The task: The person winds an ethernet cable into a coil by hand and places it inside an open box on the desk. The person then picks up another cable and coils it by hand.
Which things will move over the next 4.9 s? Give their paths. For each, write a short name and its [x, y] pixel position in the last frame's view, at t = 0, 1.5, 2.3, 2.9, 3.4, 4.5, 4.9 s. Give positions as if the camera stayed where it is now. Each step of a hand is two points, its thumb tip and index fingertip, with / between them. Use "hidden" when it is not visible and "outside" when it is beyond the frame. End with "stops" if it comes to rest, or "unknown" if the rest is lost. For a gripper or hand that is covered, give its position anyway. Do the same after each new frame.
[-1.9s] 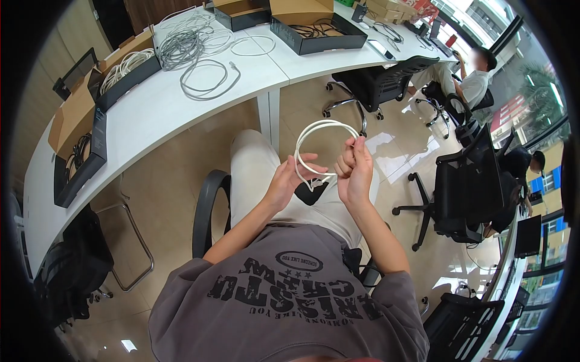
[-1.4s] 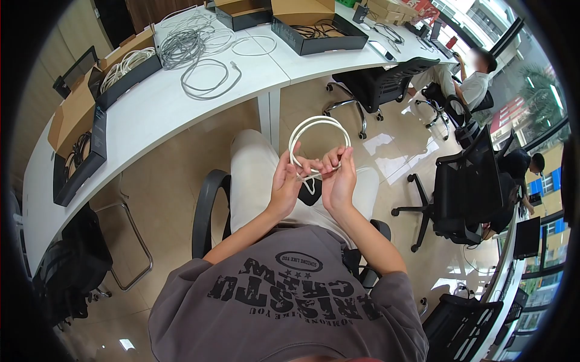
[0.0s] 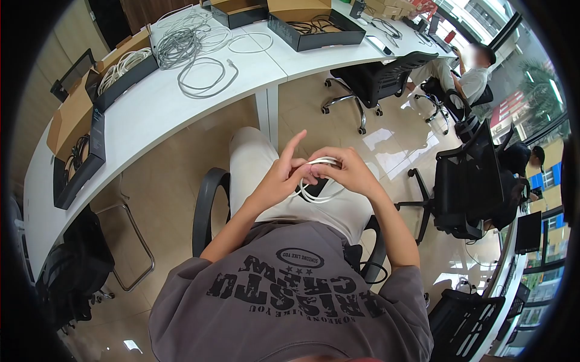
white ethernet cable: [321, 179] [325, 179] [324, 166] [332, 167] [321, 178] [325, 181] [329, 174]
left hand: [309, 167]/[304, 133] [306, 170]/[322, 146] [308, 161]/[314, 157] [306, 166]/[315, 167] [301, 162]/[308, 157] [321, 177]/[321, 167] [317, 172]/[318, 166]
right hand: [315, 168]/[313, 165] [318, 165]/[329, 185] [335, 158]/[330, 168] [357, 154]/[346, 168] [341, 176]/[330, 191] [340, 173]/[345, 194] [349, 169]/[347, 191]

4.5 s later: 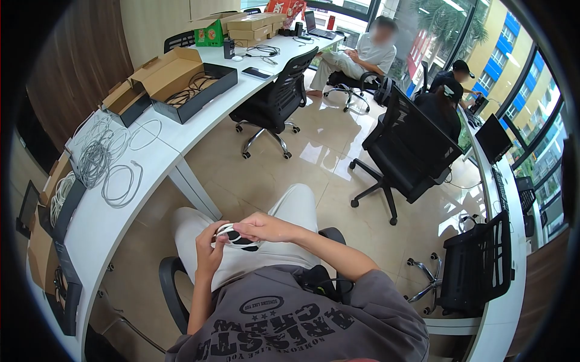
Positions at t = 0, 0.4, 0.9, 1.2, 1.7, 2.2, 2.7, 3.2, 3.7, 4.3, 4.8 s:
white ethernet cable: [231, 235] [229, 228] [238, 232] [235, 242] [233, 224] [234, 207] [246, 208] [248, 207] [244, 225] [242, 237] [244, 233]
left hand: [228, 233]/[227, 224] [220, 232]/[225, 223] [224, 236]/[226, 243] [240, 243]/[238, 241] [239, 234]/[241, 227] [210, 197]/[216, 188] [223, 207]/[233, 197] [219, 211]/[237, 203] [219, 224]/[232, 222] [236, 239]/[237, 224] [230, 239]/[229, 218]
right hand: [235, 224]/[254, 238] [237, 218]/[250, 236] [245, 229]/[254, 244] [239, 238]/[253, 251] [241, 218]/[250, 233] [255, 199]/[267, 217] [270, 184]/[277, 208] [276, 181]/[274, 206] [278, 208]/[265, 234] [249, 223]/[264, 240] [260, 208]/[268, 229]

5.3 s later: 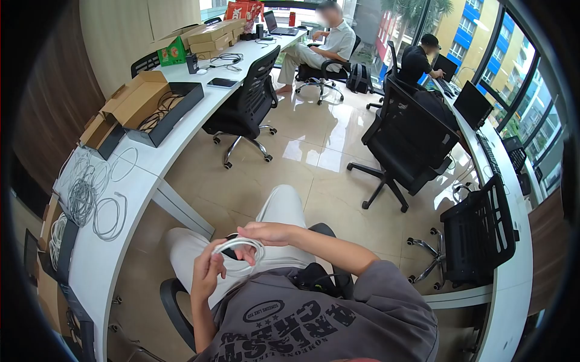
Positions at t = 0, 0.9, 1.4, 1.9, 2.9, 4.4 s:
white ethernet cable: [238, 254] [215, 249] [224, 256] [221, 242] [213, 248] [215, 246]
left hand: [217, 252]/[226, 242] [191, 256]/[206, 251] [218, 259]/[222, 266] [202, 248]/[211, 242] [177, 251]/[193, 263] [177, 248]/[199, 246]
right hand: [237, 228]/[241, 258] [222, 233]/[230, 246] [232, 256]/[248, 265] [220, 230]/[238, 244] [223, 238]/[235, 253] [220, 226]/[229, 243]

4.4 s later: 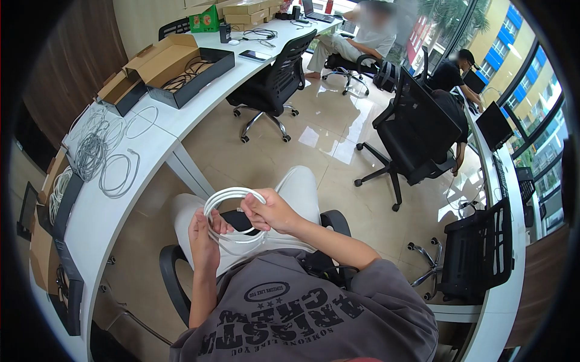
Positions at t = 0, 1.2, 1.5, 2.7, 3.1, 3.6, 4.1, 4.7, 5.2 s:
white ethernet cable: [235, 215] [224, 210] [232, 213] [242, 224] [244, 196] [241, 191] [237, 194] [232, 204] [230, 205]
left hand: [193, 212]/[216, 213] [187, 217]/[206, 228] [194, 216]/[212, 229] [224, 217]/[230, 208] [231, 222]/[230, 202] [223, 216]/[215, 191] [225, 216]/[203, 191] [217, 213]/[213, 195] [219, 217]/[221, 198]
right hand: [246, 194]/[251, 214] [238, 205]/[241, 215] [256, 198]/[247, 218] [245, 197]/[258, 217] [268, 164]/[274, 187] [272, 162]/[273, 186] [268, 167]/[266, 190] [254, 181]/[257, 202] [254, 182]/[254, 203]

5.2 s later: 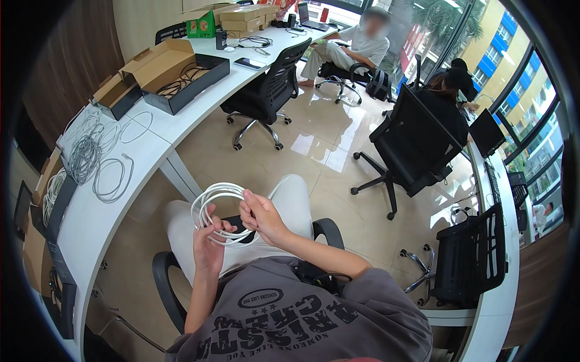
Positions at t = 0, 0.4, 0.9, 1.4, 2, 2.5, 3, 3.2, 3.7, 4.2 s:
white ethernet cable: [224, 213] [225, 218] [221, 218] [221, 218] [228, 214] [223, 214] [227, 216] [231, 216] [237, 217] [241, 218]
left hand: [212, 225]/[215, 205] [206, 223]/[212, 233] [204, 222]/[199, 242] [205, 221]/[200, 241] [192, 225]/[216, 225] [191, 218]/[211, 206] [201, 215]/[221, 212] [206, 215]/[223, 219] [213, 208]/[230, 206] [214, 209]/[227, 197]
right hand: [248, 190]/[248, 211] [246, 192]/[250, 214] [244, 192]/[243, 218] [236, 204]/[236, 217] [259, 182]/[251, 206] [252, 186]/[249, 208] [258, 189]/[255, 210] [263, 190]/[260, 211] [267, 198]/[264, 219] [269, 197]/[267, 218]

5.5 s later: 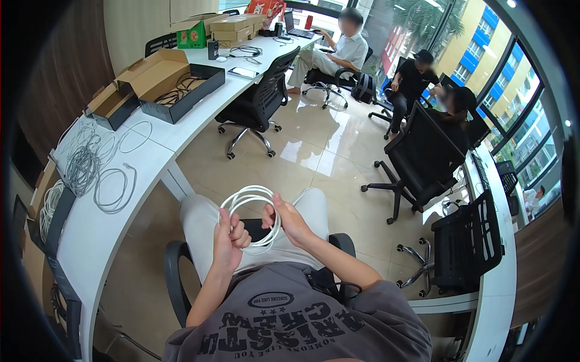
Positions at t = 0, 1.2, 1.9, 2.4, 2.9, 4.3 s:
white ethernet cable: [250, 216] [261, 219] [259, 216] [258, 221] [261, 222] [232, 205]
left hand: [218, 209]/[235, 224] [223, 211]/[241, 225] [226, 205]/[249, 212] [225, 215]/[247, 218] [234, 214]/[246, 227] [200, 207]/[225, 212]
right hand: [278, 193]/[271, 213] [298, 198]/[283, 195] [275, 201]/[268, 192] [265, 207]/[265, 203] [268, 206]/[267, 207] [231, 190]/[233, 192]

